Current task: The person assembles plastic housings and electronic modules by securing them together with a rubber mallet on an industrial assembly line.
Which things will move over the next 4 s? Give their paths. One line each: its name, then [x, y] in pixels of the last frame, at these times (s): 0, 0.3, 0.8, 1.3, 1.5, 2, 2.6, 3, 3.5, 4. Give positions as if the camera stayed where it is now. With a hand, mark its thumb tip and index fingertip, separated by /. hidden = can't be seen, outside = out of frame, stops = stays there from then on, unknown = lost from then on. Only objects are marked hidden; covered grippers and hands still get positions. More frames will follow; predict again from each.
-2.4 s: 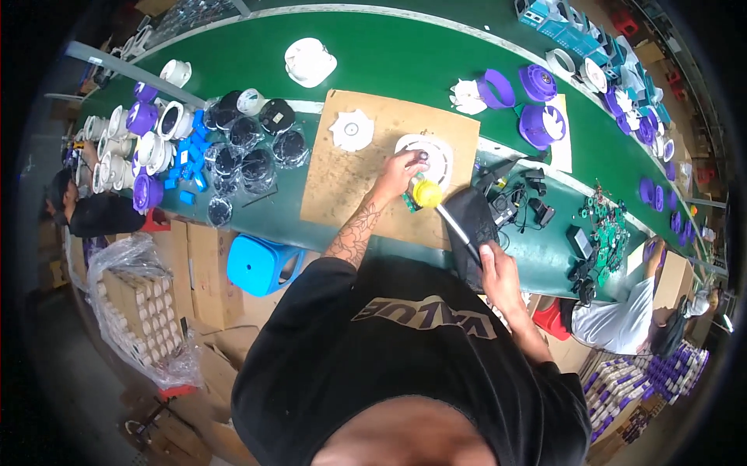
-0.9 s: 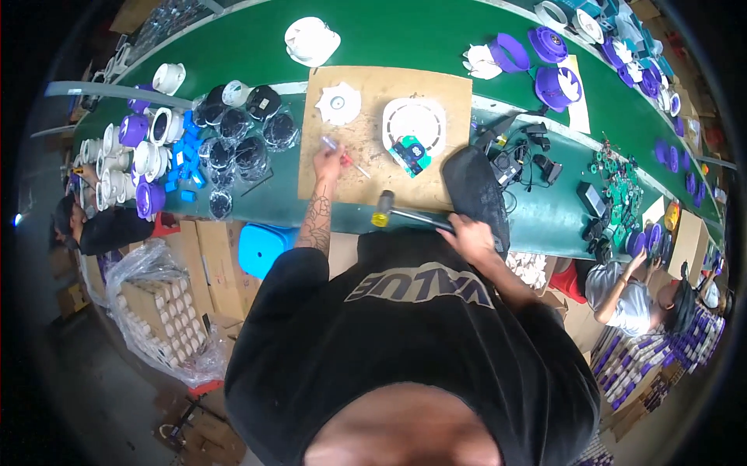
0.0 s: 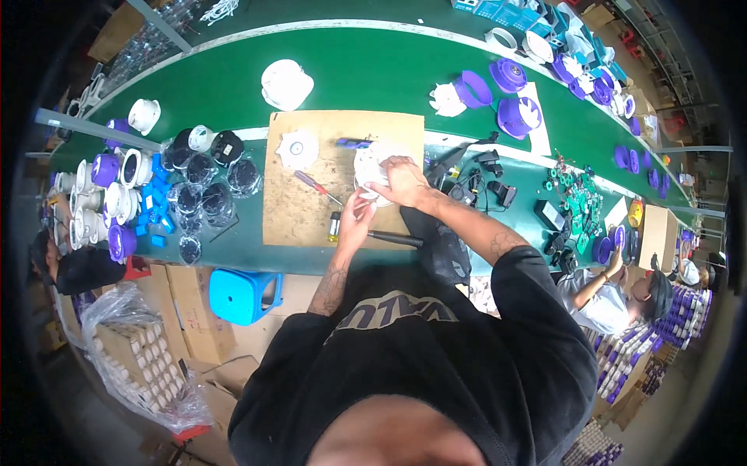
white fan housing with circuit board: [381, 172] [386, 175] [395, 171] [388, 175] [390, 172] [395, 175] [389, 180] [381, 178] [387, 181] [387, 181]
purple fan housing: [518, 116] [518, 116] [518, 116] [518, 116] [518, 116] [518, 116] [518, 116] [518, 116] [518, 116] [590, 135]
left hand: [373, 207]/[365, 193] [373, 188]/[369, 185] [396, 193]/[388, 182] [396, 192]/[366, 159] [394, 192]/[367, 159] [378, 188]/[380, 175] [365, 198]/[372, 191] [364, 230]/[361, 228] [493, 162]/[488, 160] [554, 113]/[549, 124]
right hand: [373, 186]/[384, 167] [379, 174]/[399, 168] [401, 150]/[414, 163] [399, 152]/[403, 167] [399, 151]/[407, 164] [402, 151]/[410, 167] [383, 163]/[399, 174] [376, 208]/[383, 183] [581, 140]/[571, 146] [567, 131]/[554, 133]

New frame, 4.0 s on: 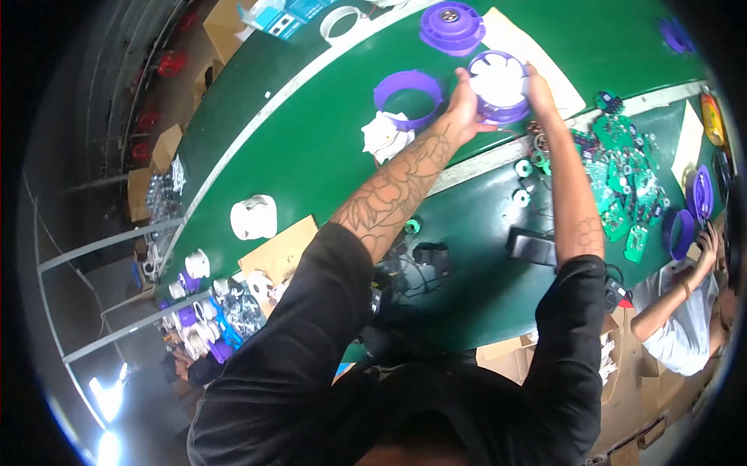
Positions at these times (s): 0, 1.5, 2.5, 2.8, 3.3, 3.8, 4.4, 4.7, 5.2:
red-handled screwdriver: [285, 306] [285, 306] [285, 306] [285, 306] [285, 306] [285, 306] [284, 310] [283, 355] [296, 345]
white fan blade: [259, 285] [259, 285] [259, 285] [259, 285] [259, 285] [254, 231] [291, 142] stops
purple fan housing: [498, 87] [207, 355] [298, 258] stops
white fan housing: [253, 217] [253, 217] [296, 190] [289, 198] [246, 197] [250, 249] [240, 284] [252, 287] [248, 295]
left hand: [455, 67]/[477, 81] [245, 302]/[266, 286] [254, 211]/[277, 198] [253, 210]/[275, 196] [219, 246]/[220, 234] [257, 247]/[232, 237] [283, 304]/[274, 302] [286, 351]/[279, 343] [288, 343]/[286, 337]
right hand: [523, 61]/[511, 75] [249, 312]/[246, 281] [286, 163]/[294, 165] [277, 179]/[283, 177] [244, 179]/[248, 175] [249, 234]/[256, 214] [245, 299]/[235, 277] [269, 304]/[255, 295] [330, 343]/[324, 331]

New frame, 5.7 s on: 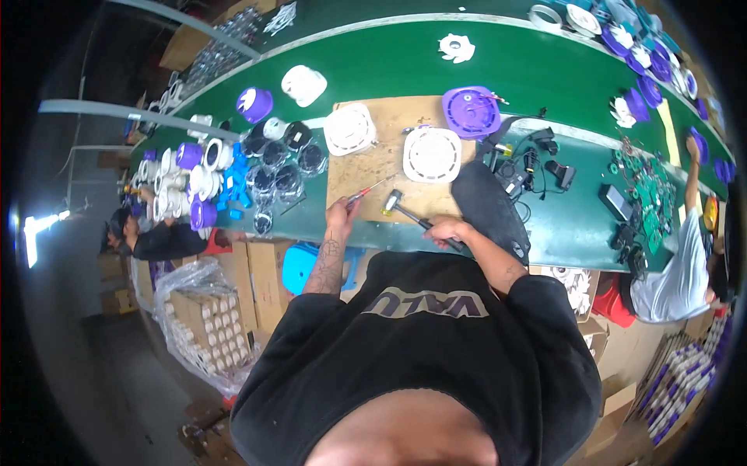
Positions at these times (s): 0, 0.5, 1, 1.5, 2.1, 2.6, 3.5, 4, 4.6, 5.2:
rubber mallet with yellow face: [418, 219] [460, 235] [506, 224] [507, 193] [471, 142] [459, 162] [457, 163] [457, 180] [424, 213] [424, 213]
red-handled screwdriver: [364, 192] [369, 143] [411, 148] [434, 149] [440, 147] [439, 150] [438, 155] [425, 146] [372, 196] [394, 187]
left hand: [347, 195]/[350, 194] [365, 146]/[364, 140] [418, 151]/[414, 141] [447, 139]/[438, 157] [451, 143]/[449, 149] [448, 139]/[447, 149] [451, 146]/[449, 154] [439, 140]/[437, 149] [372, 190]/[375, 192] [365, 214]/[370, 214]
right hand: [428, 229]/[432, 228] [461, 268]/[474, 274] [500, 253]/[507, 260] [502, 222]/[508, 228] [488, 193]/[488, 180] [484, 199]/[482, 188] [481, 209]/[481, 199] [479, 224]/[484, 216] [442, 193]/[442, 179] [511, 117]/[515, 125]

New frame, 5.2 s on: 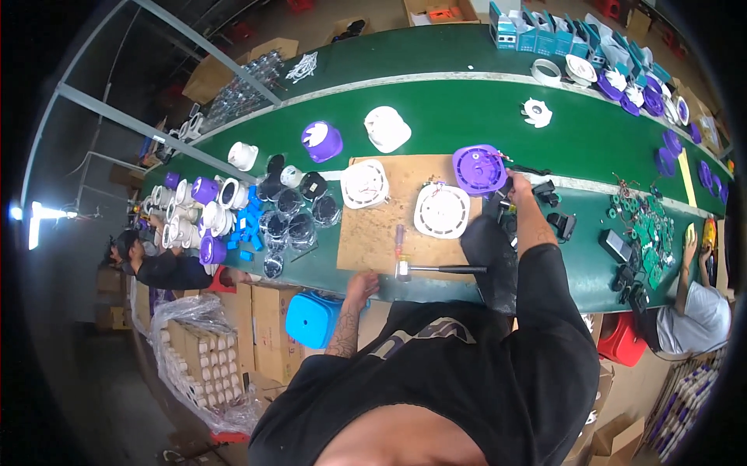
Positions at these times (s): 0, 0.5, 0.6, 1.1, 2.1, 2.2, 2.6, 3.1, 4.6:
rubber mallet with yellow face: [438, 269] [438, 269] [438, 269] [438, 269] [438, 269] [438, 269] [438, 269] hidden [466, 253]
red-handled screwdriver: [398, 242] [394, 245] [396, 238] [395, 237] [395, 237] [395, 237] [395, 237] hidden [428, 171]
white fan housing with circuit board: [441, 211] [441, 211] [441, 211] [439, 213] [436, 215] [435, 214] [434, 211] [438, 214] [548, 118]
white fan blade: hidden hidden hidden [424, 232] [394, 251] [388, 252] [366, 220] [370, 100] [427, 97]
left hand: [371, 268]/[375, 269] [399, 245]/[402, 244] [406, 240]/[409, 238] [419, 231]/[420, 226] [383, 258]/[379, 260] [377, 261]/[374, 264] [348, 240]/[349, 245] [356, 115]/[358, 117] [428, 174]/[424, 165]
right hand: [508, 169]/[511, 176] [515, 262]/[522, 262] [473, 252]/[482, 237] [439, 226]/[451, 210] [429, 243]/[435, 222] [429, 243]/[435, 221] [444, 217]/[451, 215] [454, 230]/[455, 225] [484, 288]/[489, 290]

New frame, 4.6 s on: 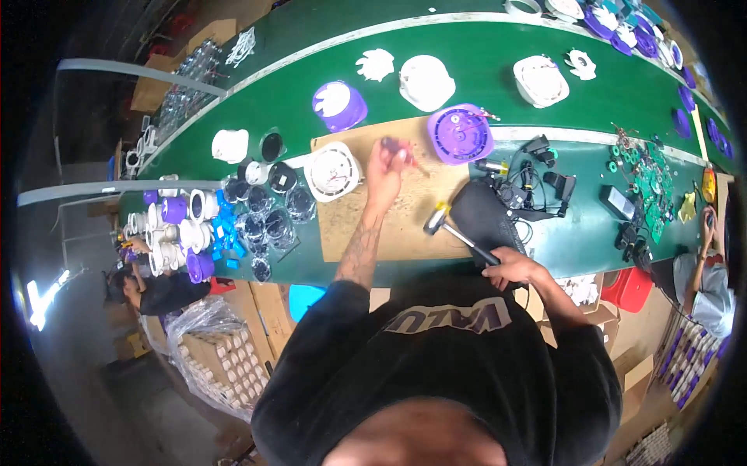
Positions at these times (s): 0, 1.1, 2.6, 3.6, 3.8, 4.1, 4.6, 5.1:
rubber mallet with yellow face: [460, 236] [511, 195] [470, 171] [417, 242] [427, 243] stops
red-handled screwdriver: [404, 156] [420, 148] [435, 160] [363, 223] [382, 214] stops
purple fan housing: [460, 134] [426, 167] [422, 169] [422, 169] [422, 169] [422, 161] [435, 167] [429, 173]
left hand: [404, 154]/[398, 144] [438, 147]/[431, 149] [444, 155]/[443, 161] [366, 205]/[367, 210] [369, 212]/[360, 208] [415, 197]/[400, 178] [418, 186]/[418, 174] [424, 197]/[427, 192]
right hand: [484, 272]/[489, 272] [506, 237]/[511, 236] [488, 228]/[484, 219] [446, 254]/[453, 242] [429, 216]/[432, 191] [430, 187]/[428, 164] [444, 176]/[454, 162] [427, 178]/[449, 168]

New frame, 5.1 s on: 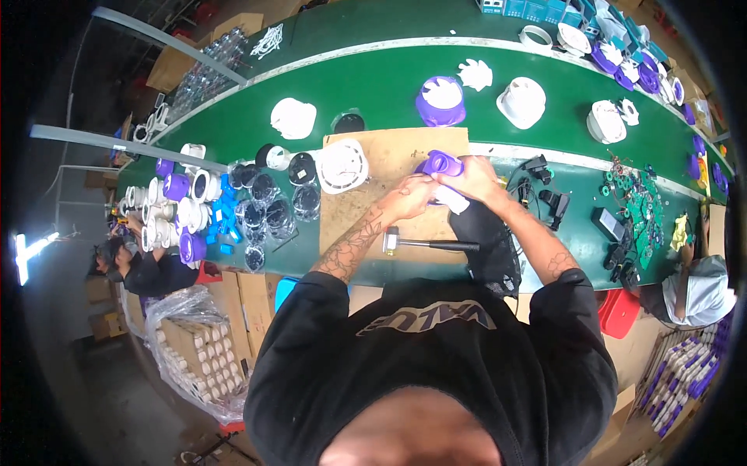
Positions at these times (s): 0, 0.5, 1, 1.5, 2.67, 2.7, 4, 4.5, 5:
purple fan housing: [441, 171] [440, 170] [438, 164] [443, 153] [458, 149] [453, 151] [369, 209] stops
white fan housing: [521, 103] [521, 103] [521, 103] [521, 103] [521, 103] [521, 103] [521, 103] [572, 108] [582, 143]
left hand: [432, 196]/[435, 192] [432, 194]/[432, 192] [427, 182]/[425, 179] [422, 178]/[411, 168] [423, 148]/[438, 151] [417, 152]/[432, 153] [412, 183]/[409, 176] [558, 97]/[554, 110] [535, 127]/[542, 140]
right hand: [438, 177]/[458, 173] [437, 149]/[450, 156] [430, 148]/[447, 153] [428, 154]/[444, 151] [472, 147]/[480, 150] [467, 152]/[476, 153] [609, 117]/[601, 123] [585, 121]/[581, 122] [583, 166]/[574, 152]

